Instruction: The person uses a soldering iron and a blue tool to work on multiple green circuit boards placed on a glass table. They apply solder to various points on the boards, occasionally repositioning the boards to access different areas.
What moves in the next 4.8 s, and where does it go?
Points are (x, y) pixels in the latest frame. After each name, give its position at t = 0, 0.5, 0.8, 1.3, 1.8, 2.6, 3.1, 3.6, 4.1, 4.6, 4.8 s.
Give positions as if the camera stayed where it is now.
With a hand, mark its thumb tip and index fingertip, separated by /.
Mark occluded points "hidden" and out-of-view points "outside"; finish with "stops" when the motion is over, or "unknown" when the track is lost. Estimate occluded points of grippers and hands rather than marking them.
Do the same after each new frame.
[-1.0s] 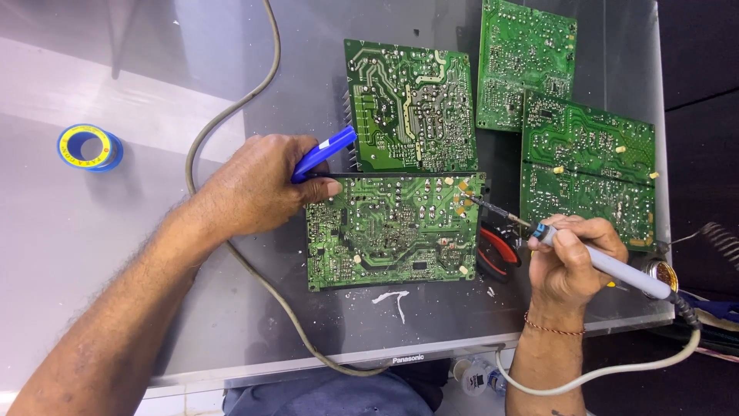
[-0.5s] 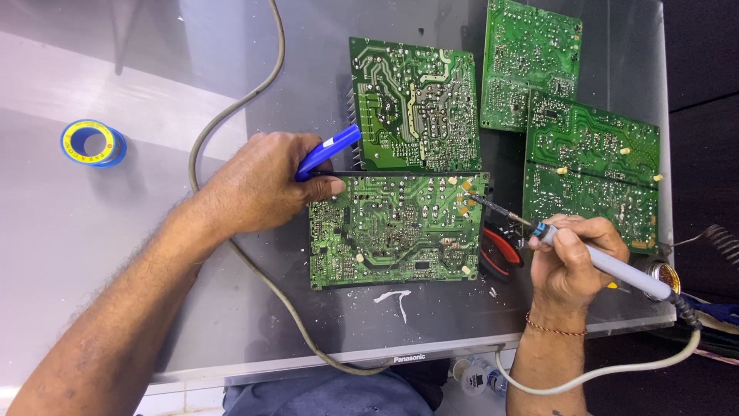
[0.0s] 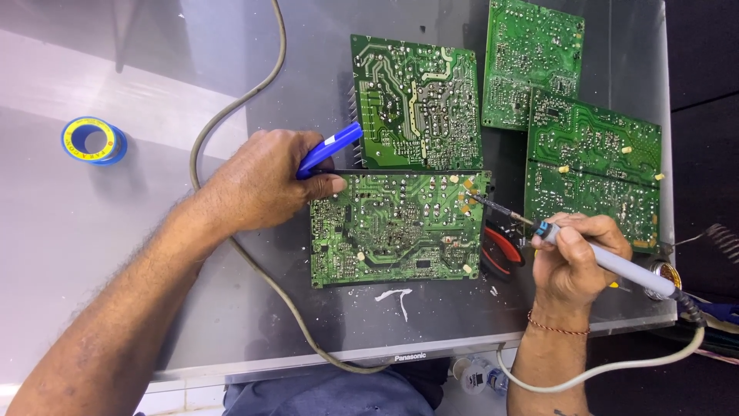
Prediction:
grey soldering iron: (574, 244) (579, 231) (578, 218) (577, 222) (576, 222) (576, 222) (575, 221) (576, 222) (577, 225) (577, 231) (578, 233)
right hand: (565, 230)/(568, 231) (569, 216)/(572, 214) (571, 205)/(568, 203) (567, 210)/(567, 206) (568, 209)/(566, 207) (569, 210)/(568, 208) (568, 210)/(567, 208) (570, 209)/(569, 207) (567, 216)/(569, 210) (564, 226)/(572, 216) (562, 230)/(570, 220)

